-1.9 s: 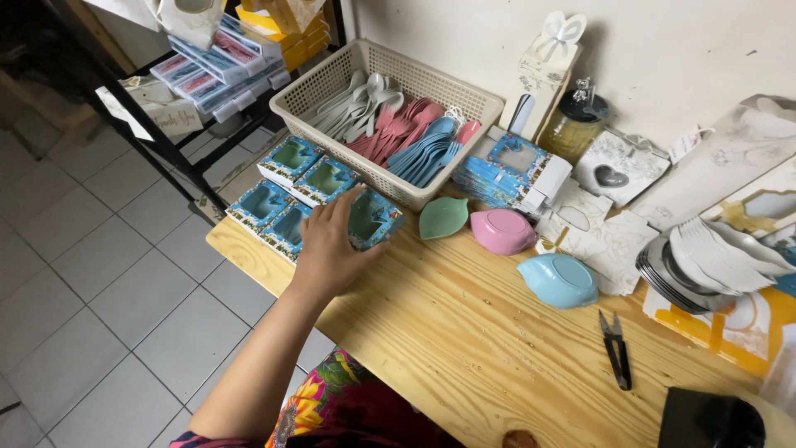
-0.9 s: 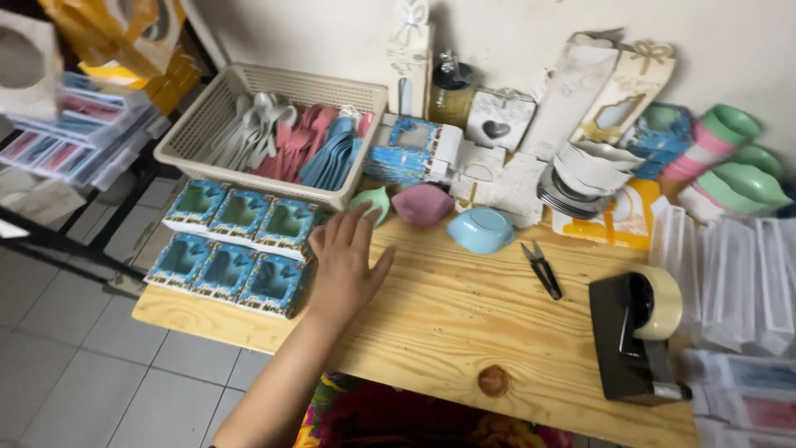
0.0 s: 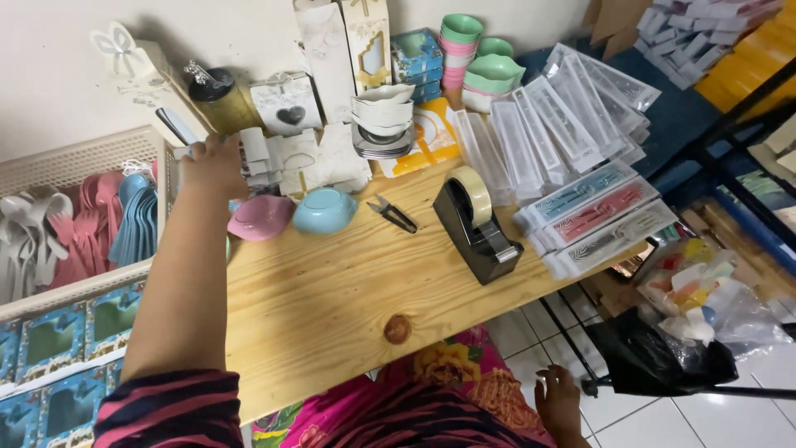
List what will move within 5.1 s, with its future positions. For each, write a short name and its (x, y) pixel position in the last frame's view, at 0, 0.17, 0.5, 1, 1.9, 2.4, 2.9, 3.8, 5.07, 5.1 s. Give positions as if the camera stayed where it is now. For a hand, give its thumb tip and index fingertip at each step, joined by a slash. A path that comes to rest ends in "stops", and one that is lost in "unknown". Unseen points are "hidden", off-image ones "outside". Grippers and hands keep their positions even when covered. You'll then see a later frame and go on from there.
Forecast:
empty blue folding window box: (250, 149) (250, 149) (244, 148) (235, 117) (331, 230) (339, 230) (342, 214) (322, 217) (331, 209) (331, 207)
left hand: (239, 195)/(235, 139) (234, 202)/(233, 128) (235, 203)/(226, 123) (256, 147)/(213, 93) (288, 219)/(287, 225) (277, 220)/(279, 234) (282, 225)/(284, 231) (251, 213)/(279, 201) (279, 248)/(237, 206) (280, 248)/(237, 205)
right hand: (539, 379)/(538, 371) (533, 392)/(534, 382) (523, 401)/(525, 401) (488, 334)/(481, 334) (316, 205)/(319, 221) (330, 211)/(334, 228) (330, 217)/(338, 213) (322, 217)/(291, 216) (323, 234)/(324, 184) (322, 234)/(322, 184)

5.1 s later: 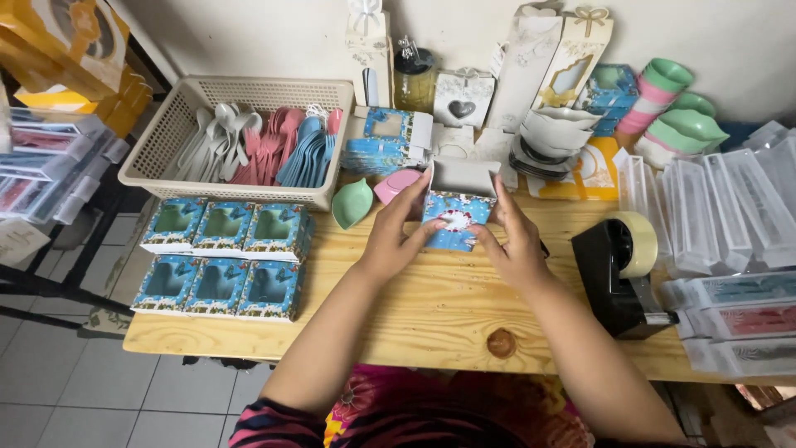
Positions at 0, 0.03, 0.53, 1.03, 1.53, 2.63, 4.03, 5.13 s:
empty blue folding window box: (458, 209) (458, 208) (456, 218) (456, 227) (474, 234) (444, 249) (471, 232) (458, 228)
left hand: (443, 224)/(428, 173) (444, 224)/(429, 172) (448, 226)/(435, 177) (443, 220)/(447, 182) (452, 230)/(452, 194) (436, 211)/(424, 199) (470, 253)/(474, 205) (464, 243)/(453, 195)
right hand: (474, 227)/(499, 182) (473, 227)/(498, 181) (479, 228)/(490, 185) (472, 237)/(481, 182) (488, 219)/(487, 190) (470, 231)/(475, 206) (491, 216)/(495, 205) (478, 229)/(471, 189)

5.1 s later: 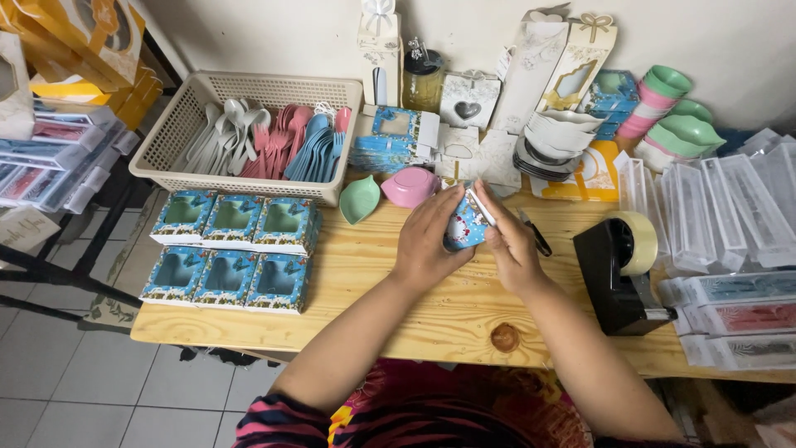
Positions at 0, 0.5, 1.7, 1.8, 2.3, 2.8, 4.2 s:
empty blue folding window box: (468, 224) (464, 224) (406, 224) (366, 232) (306, 238) (344, 216) (339, 227)
left hand: (472, 240)/(463, 192) (480, 240)/(462, 194) (382, 242)/(382, 218) (336, 247)/(340, 228) (285, 261)/(273, 234) (352, 248)/(329, 239) (348, 260)/(324, 259)
right hand: (487, 225)/(481, 186) (470, 234)/(500, 190) (438, 263)/(427, 252) (444, 261)/(438, 244) (459, 232)/(460, 208) (467, 226)/(467, 204) (373, 240)/(371, 224)

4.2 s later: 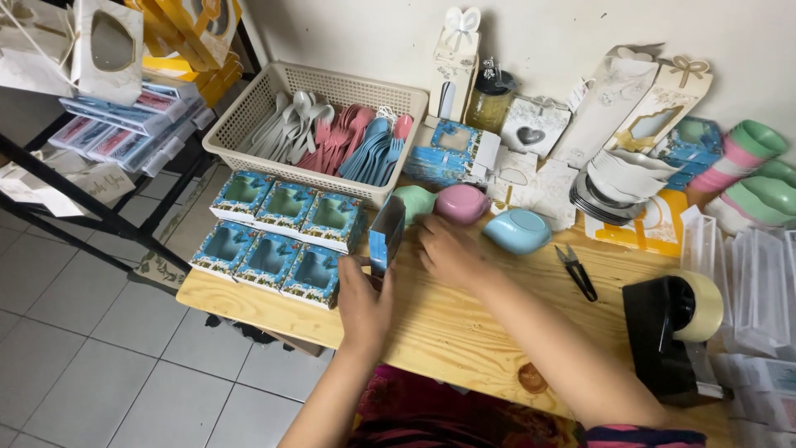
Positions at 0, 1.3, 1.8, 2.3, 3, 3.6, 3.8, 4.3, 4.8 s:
empty blue folding window box: (387, 234) (398, 222) stops
green leaf-shaped dish: (414, 203) outside (774, 188) (774, 188) (781, 195) stops
stack of white leaf-shaped dishes: (626, 175) (626, 175) (626, 175) (626, 175) (618, 176) (616, 175) (613, 176) (621, 170) (532, 252)
left hand: (390, 268)/(367, 262) (394, 256)/(355, 233) (444, 331)/(447, 323) unknown
right hand: (417, 252)/(417, 236) outside (788, 205)/(770, 202) (784, 189)/(778, 178) (625, 177)/(629, 167) (612, 189)/(633, 163) (613, 207)/(628, 162) (613, 196)/(640, 157) (524, 296)/(524, 255)

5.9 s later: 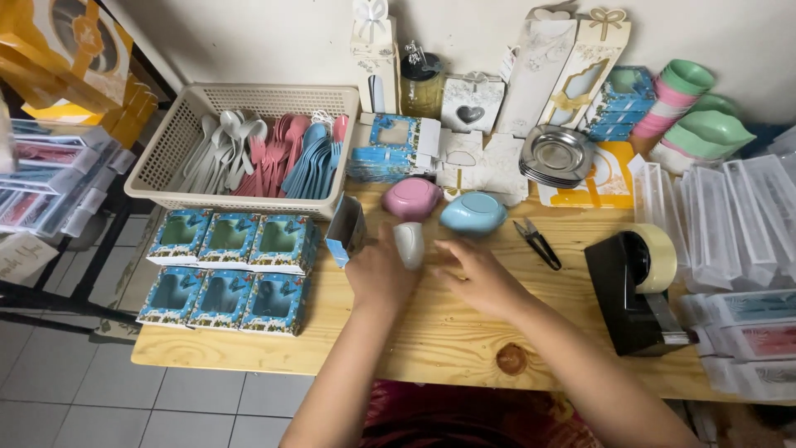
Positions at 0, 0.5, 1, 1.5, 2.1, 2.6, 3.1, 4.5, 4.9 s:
white leaf-shaped dish: hidden (412, 222) (435, 242) (446, 241) (457, 249) (456, 251) (455, 251) (462, 251) (464, 247)
black thread snips: (537, 244) (537, 244) (527, 229) (539, 229) (497, 239) (486, 242) (480, 239) (483, 243) (487, 239)
left hand: (419, 267)/(388, 236) (437, 253)/(388, 215) (437, 253)/(451, 208) (442, 260)/(469, 212) (468, 264)/(479, 221) (470, 271)/(479, 230) (467, 269)/(478, 226) (470, 265)/(479, 226) (476, 266)/(485, 228)
right hand: (436, 275)/(432, 241) (429, 275)/(426, 248) (516, 222)/(531, 207) (540, 237)/(552, 232) (487, 242)/(486, 207) (479, 250)/(472, 220) (488, 243)/(469, 221) (490, 241)/(472, 212) (492, 230)/(472, 211)

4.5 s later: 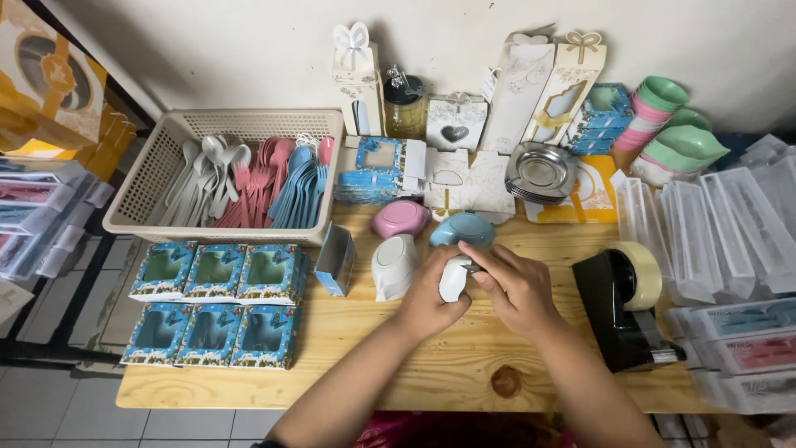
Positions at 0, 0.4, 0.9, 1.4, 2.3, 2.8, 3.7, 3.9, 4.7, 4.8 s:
white leaf-shaped dish: (454, 277) (456, 272) (456, 291) (454, 304) (455, 313) (452, 308) (452, 310) (447, 307) stops
black thread snips: (474, 266) (479, 257) (501, 265) (495, 279) (497, 284) (500, 285) (495, 279) stops
left hand: (462, 291)/(469, 253) (468, 292)/(476, 253) (474, 288)/(480, 265) (472, 307)/(482, 291) (474, 314)/(485, 299) (470, 309)/(479, 300) (470, 312)/(477, 305) (468, 310)/(475, 302) (467, 307)/(473, 298) (465, 307)/(473, 296)
right hand: (481, 270)/(462, 242) (482, 259)/(462, 239) (492, 268)/(470, 242) (492, 276)/(466, 264) (492, 280)/(468, 276) (489, 299)/(470, 253) (488, 283)/(462, 264) (487, 294)/(464, 266) (485, 290)/(463, 264) (485, 286)/(463, 269)

